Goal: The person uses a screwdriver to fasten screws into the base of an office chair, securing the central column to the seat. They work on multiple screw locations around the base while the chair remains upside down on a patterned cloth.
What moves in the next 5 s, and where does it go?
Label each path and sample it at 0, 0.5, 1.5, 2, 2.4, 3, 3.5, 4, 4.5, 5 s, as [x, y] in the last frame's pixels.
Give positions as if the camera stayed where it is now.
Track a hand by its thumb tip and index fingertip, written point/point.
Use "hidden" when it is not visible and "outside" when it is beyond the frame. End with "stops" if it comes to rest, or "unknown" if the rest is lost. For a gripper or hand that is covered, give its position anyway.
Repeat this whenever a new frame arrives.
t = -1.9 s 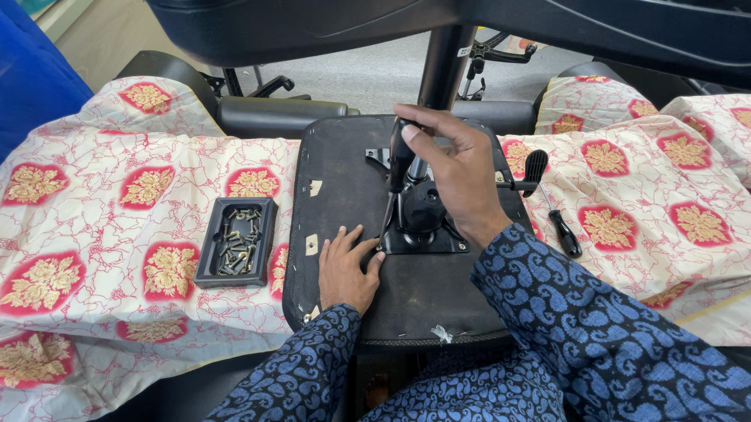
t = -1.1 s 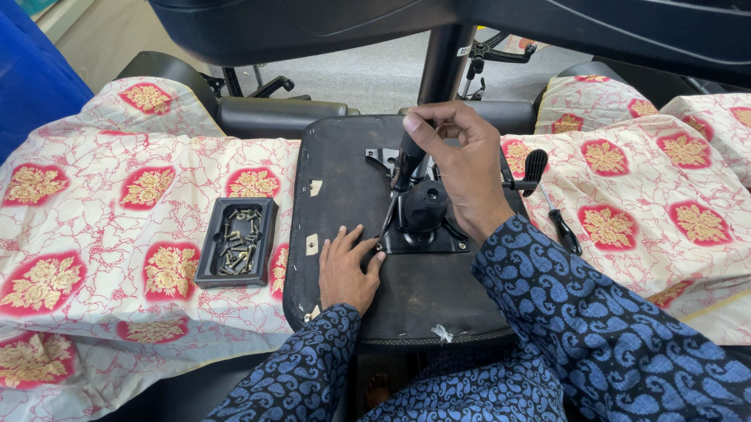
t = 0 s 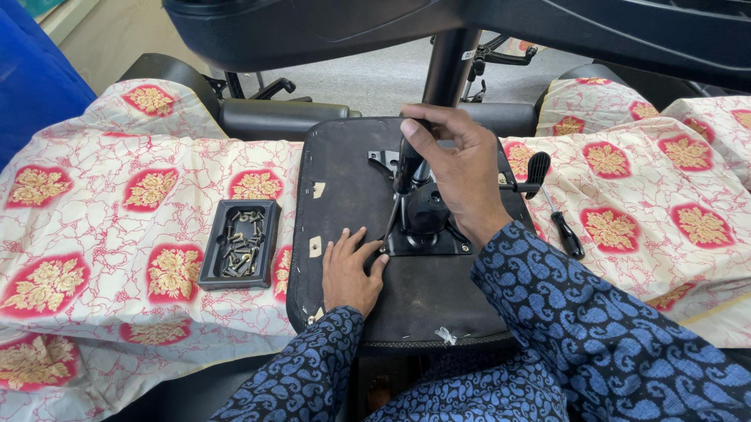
right hand: [407, 131]/[404, 112] [416, 129]/[412, 109] [410, 130]/[408, 113] [415, 134]/[411, 116] [416, 130]/[412, 112] [425, 126]/[420, 105] stops

